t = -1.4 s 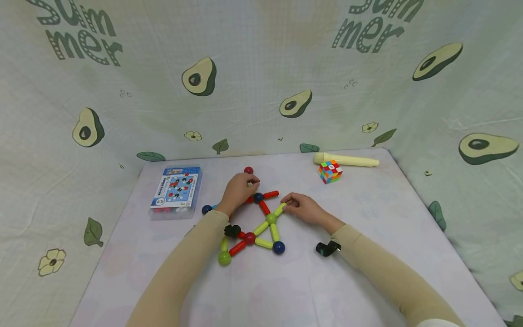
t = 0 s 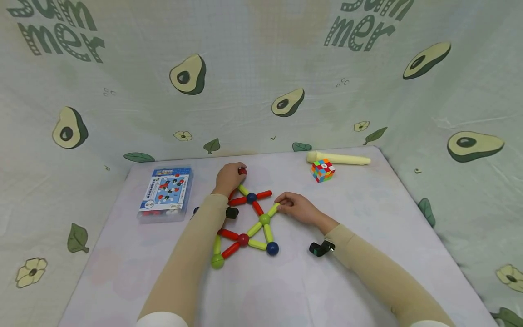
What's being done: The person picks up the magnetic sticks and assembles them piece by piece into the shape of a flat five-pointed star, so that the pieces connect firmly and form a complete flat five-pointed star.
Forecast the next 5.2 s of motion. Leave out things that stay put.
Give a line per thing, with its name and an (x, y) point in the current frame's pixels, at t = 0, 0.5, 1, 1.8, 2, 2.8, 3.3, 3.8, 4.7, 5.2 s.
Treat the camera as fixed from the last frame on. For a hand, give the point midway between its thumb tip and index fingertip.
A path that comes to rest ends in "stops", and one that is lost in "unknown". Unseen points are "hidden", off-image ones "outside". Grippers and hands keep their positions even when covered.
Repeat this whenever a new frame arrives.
red magnetic ball: (241, 171) (262, 176) (272, 184) (276, 191) (276, 192) (276, 192) (277, 194) (277, 196) (278, 196) (285, 196)
left hand: (245, 172) (263, 178) (275, 185) (278, 192) (271, 194) (274, 210) (275, 212) (274, 212) (273, 211) (268, 208)
right hand: (278, 207) (278, 207) (281, 207) (287, 206) (287, 206) (282, 193) (278, 194) (279, 198) (278, 200) (286, 199)

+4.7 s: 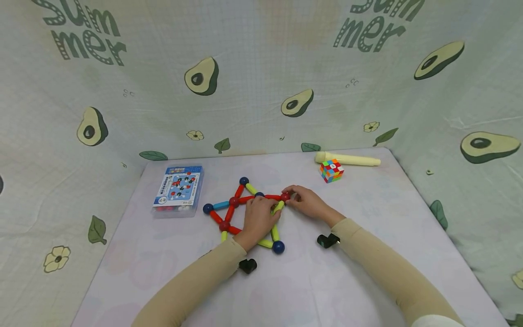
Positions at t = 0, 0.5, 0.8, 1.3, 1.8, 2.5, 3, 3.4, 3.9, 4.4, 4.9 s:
red magnetic ball: (286, 195) (293, 195) (302, 194) (308, 193) stops
magnetic stick and ball star: (247, 219) (253, 217) (264, 214) (271, 210) stops
left hand: (281, 209) (276, 206) (264, 202) (252, 208) (254, 211) (255, 214) (257, 216) (261, 211) (263, 210) (262, 207) (250, 217)
right hand: (286, 198) (294, 198) (303, 196) (309, 193) (291, 209) (291, 210) (290, 209) (290, 209) (290, 209) (290, 209) (274, 204)

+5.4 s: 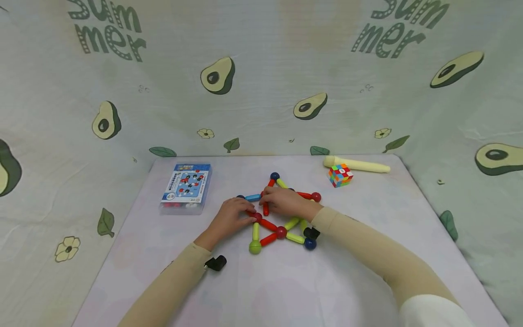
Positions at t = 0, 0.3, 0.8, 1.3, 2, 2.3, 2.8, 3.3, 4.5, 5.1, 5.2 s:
left hand: (257, 219) (257, 219) (257, 219) (257, 219) (256, 218) (245, 206) (241, 200) (249, 206) (264, 222) stops
right hand: (265, 209) (265, 211) (263, 212) (261, 210) (262, 210) (276, 204) (313, 196) (305, 217) (301, 218) stops

